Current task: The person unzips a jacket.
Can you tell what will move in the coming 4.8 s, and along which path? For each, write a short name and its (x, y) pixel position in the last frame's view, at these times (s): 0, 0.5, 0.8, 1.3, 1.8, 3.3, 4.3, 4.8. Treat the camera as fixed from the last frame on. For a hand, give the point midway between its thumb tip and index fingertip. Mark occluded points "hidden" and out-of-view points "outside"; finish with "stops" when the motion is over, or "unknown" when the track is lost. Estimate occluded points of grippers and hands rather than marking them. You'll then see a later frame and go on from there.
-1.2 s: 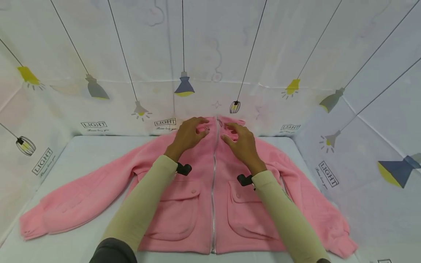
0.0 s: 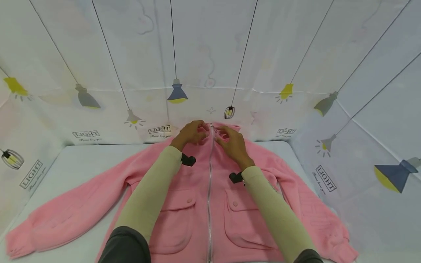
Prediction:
left hand: (213, 133) (217, 133) (216, 131) (218, 132) (218, 131) (214, 125) (210, 121) (206, 116)
right hand: (221, 133) (222, 131) (221, 129) (221, 130) (223, 133) (220, 155) (221, 168) (220, 180)

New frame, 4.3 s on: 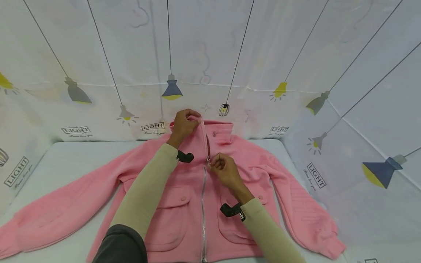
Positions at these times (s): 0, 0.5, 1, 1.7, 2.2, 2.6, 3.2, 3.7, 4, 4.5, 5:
left hand: (205, 118) (201, 113) (200, 113) (197, 111) (194, 108) (192, 108) (189, 107) (189, 107) (191, 112) (191, 136) (195, 159)
right hand: (215, 166) (215, 177) (215, 191) (216, 206) (221, 231) (219, 246) outside outside outside (229, 262) (226, 254)

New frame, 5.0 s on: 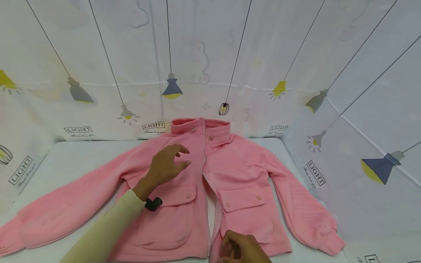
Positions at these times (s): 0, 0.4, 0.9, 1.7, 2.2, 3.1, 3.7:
left hand: (195, 157) (196, 168) (194, 179) (187, 168) (184, 167) (175, 171) unknown
right hand: (226, 250) (226, 238) (227, 206) (225, 160) (219, 156) (224, 155) unknown

